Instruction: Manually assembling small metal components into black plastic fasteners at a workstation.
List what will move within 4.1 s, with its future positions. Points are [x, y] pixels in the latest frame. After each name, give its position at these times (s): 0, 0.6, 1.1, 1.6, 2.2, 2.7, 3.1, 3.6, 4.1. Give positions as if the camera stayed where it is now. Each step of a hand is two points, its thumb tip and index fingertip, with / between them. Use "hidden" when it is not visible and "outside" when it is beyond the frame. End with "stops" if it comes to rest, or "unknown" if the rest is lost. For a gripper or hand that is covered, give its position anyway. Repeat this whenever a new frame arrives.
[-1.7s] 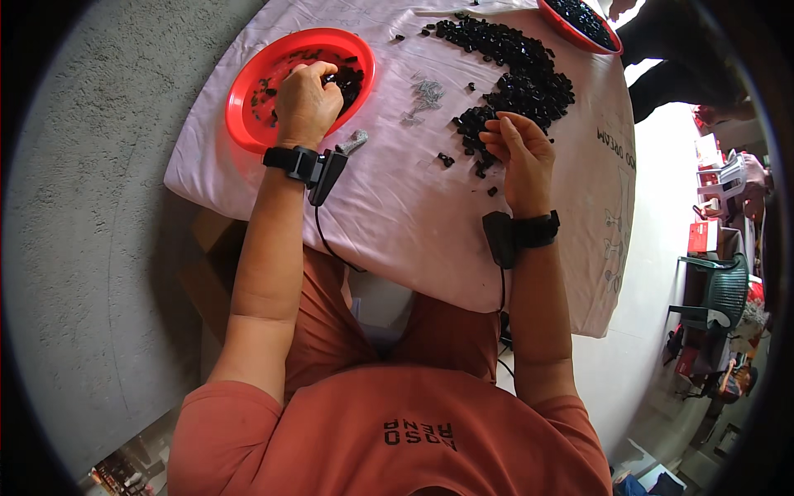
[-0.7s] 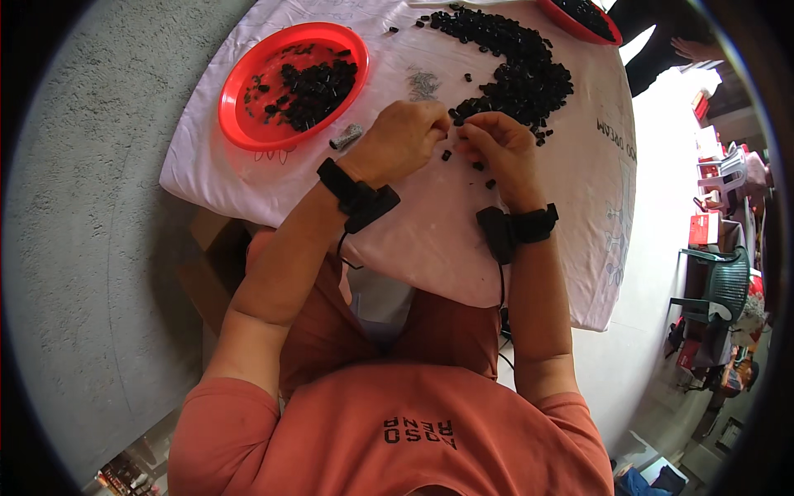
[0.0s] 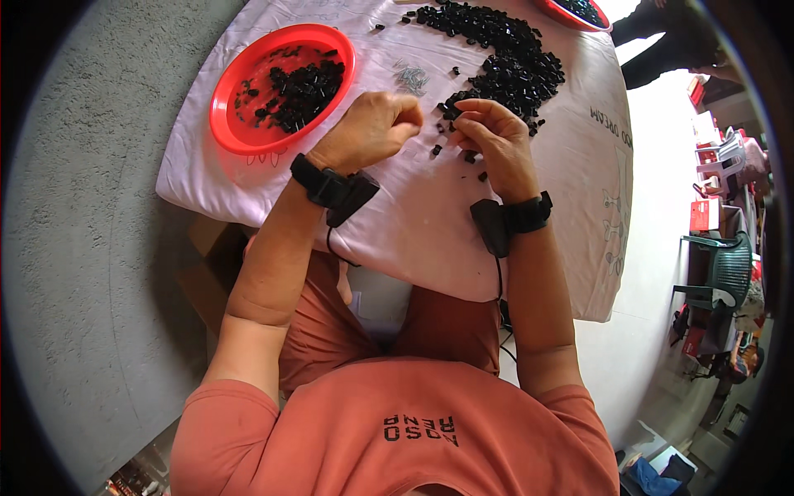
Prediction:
black plastic fastener piece: [454, 114] [452, 129] [457, 115] [453, 114] [450, 117] [452, 115] [453, 115] [498, 101] [504, 100]
small metal spring: hidden hidden [430, 124] [445, 108] [450, 112] [451, 111] hidden hidden hidden
left hand: [416, 129]/[413, 125] [413, 128]/[418, 123] [417, 121]/[426, 120] [439, 109]/[445, 105] [443, 108]/[446, 106] [445, 110]/[446, 108] [446, 113]/[448, 108] [431, 126]/[439, 118] [435, 126]/[449, 120]
right hand: [462, 118]/[457, 110] [458, 134]/[455, 126] [463, 118]/[457, 111] [455, 120]/[452, 112] [452, 124]/[449, 116] [454, 120]/[446, 117] [459, 118]/[449, 118] [507, 103]/[499, 97] [515, 101]/[507, 95]

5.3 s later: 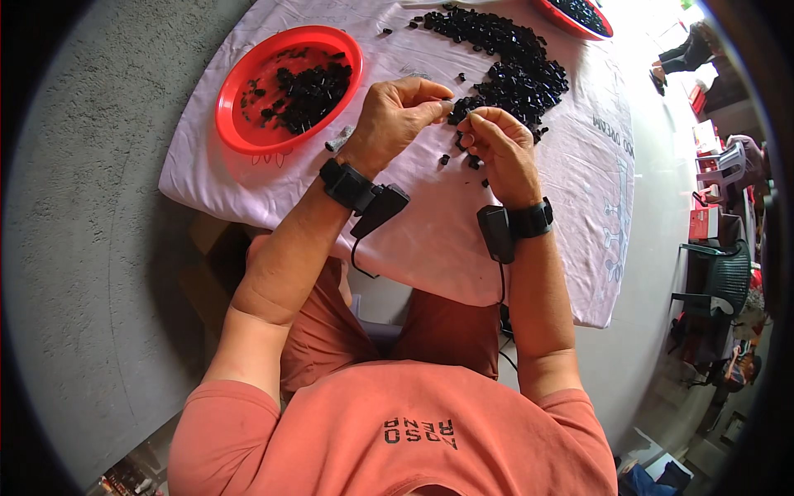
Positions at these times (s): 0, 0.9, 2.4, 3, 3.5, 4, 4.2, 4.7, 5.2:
black plastic fastener piece: [470, 113] [462, 116] [459, 117] [461, 114] [458, 116] [456, 113] [456, 113] [382, 89] [323, 77]
black plastic fastener piece: [447, 102] [456, 108] [457, 111] [459, 112] [456, 114] [453, 112] [452, 112] [379, 89] [321, 77]
left hand: [445, 107]/[450, 99] [446, 106]/[454, 103] [446, 112]/[452, 104] [453, 123]/[462, 103] [452, 123]/[463, 101] [447, 121]/[460, 101] [448, 121]/[460, 101] [386, 79]/[386, 65] [323, 85]/[325, 69]
right hand: [477, 116]/[468, 117] [469, 118]/[462, 118] [465, 121]/[468, 112] [467, 122]/[470, 113] [468, 119]/[463, 108] [460, 124]/[455, 101] [460, 123]/[455, 102] [493, 116]/[490, 109] [471, 147]/[472, 137]

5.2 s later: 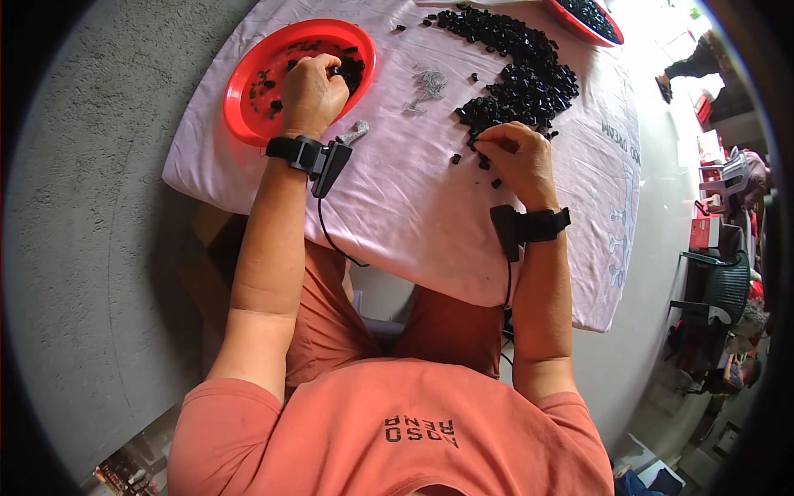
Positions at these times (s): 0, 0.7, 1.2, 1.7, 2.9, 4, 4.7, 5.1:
black plastic fastener piece: [476, 140] [490, 125] [488, 118] [482, 119] [470, 125] [467, 128] [512, 109] [500, 110]
small metal spring: hidden hidden hidden [435, 99] [470, 122] hidden hidden hidden
left hand: [334, 78]/[337, 63] [409, 101]/[416, 101] [405, 107]/[409, 105] [427, 102]/[431, 98] [463, 119]/[469, 113] [461, 117]/[464, 113] [451, 112]/[465, 100] [447, 118]/[459, 112]
right hand: [482, 147]/[482, 138] [491, 127]/[490, 122] [495, 122]/[487, 114] [488, 122]/[478, 115] [473, 128]/[464, 127] [474, 129]/[465, 120] [520, 113]/[511, 106] [511, 114]/[502, 107]

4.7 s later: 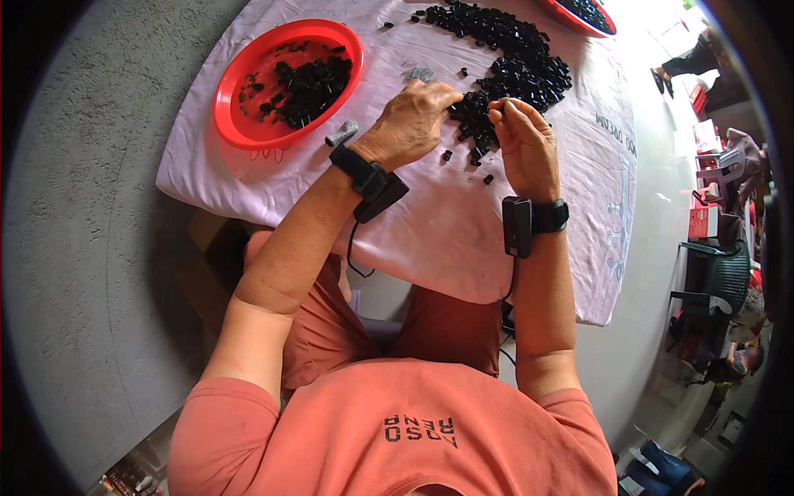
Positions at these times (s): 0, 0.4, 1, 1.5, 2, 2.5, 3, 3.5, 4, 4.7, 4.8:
black plastic fastener piece: [504, 103] [492, 104] [475, 110] [462, 116] [462, 116] [462, 117] [463, 117] [464, 116] [468, 111] [461, 108] [461, 108]
black plastic fastener piece: hidden hidden [444, 123] [457, 107] [459, 107] [460, 110] [459, 109] [462, 110] [466, 109] [457, 106] [457, 107]
left hand: [442, 108]/[456, 95] [438, 115]/[450, 108] [440, 125]/[442, 115] [451, 108]/[454, 100] [450, 107]/[455, 101] [450, 110]/[456, 104] [448, 108]/[453, 103] [449, 108]/[455, 103] [464, 124]/[469, 100] [455, 116]/[464, 96] [456, 116]/[465, 98]
right hand: [512, 107]/[502, 100] [503, 108]/[493, 101] [484, 112]/[475, 110] [470, 117]/[461, 118] [470, 120]/[460, 121] [467, 119]/[459, 120] [469, 119]/[465, 114] [468, 120]/[469, 111] [475, 116]/[474, 107] [461, 122]/[457, 96] [461, 123]/[456, 97]

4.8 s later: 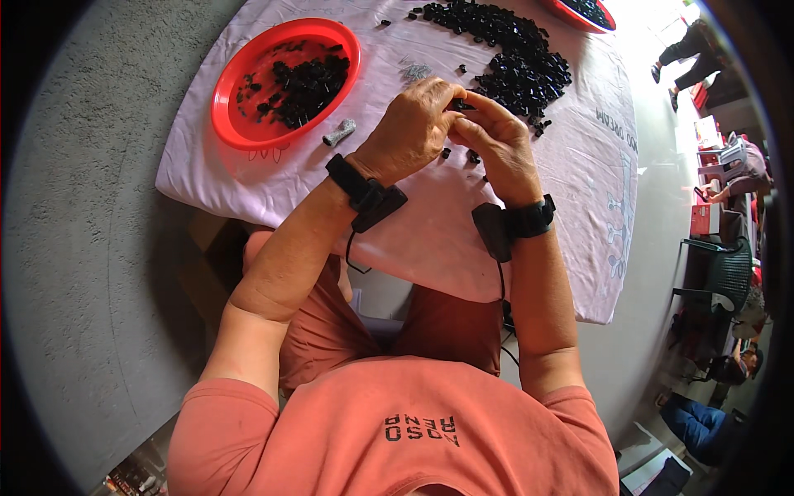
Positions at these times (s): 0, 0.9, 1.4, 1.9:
black plastic fastener piece: hidden hidden [484, 112] [468, 109]
left hand: [454, 113]/[463, 94] [329, 72]/[329, 61] [444, 124]/[455, 117] [446, 117]/[450, 112]
right hand: [460, 120]/[455, 94] [491, 113]/[487, 108] [489, 112]/[484, 106] [472, 119]/[471, 107]

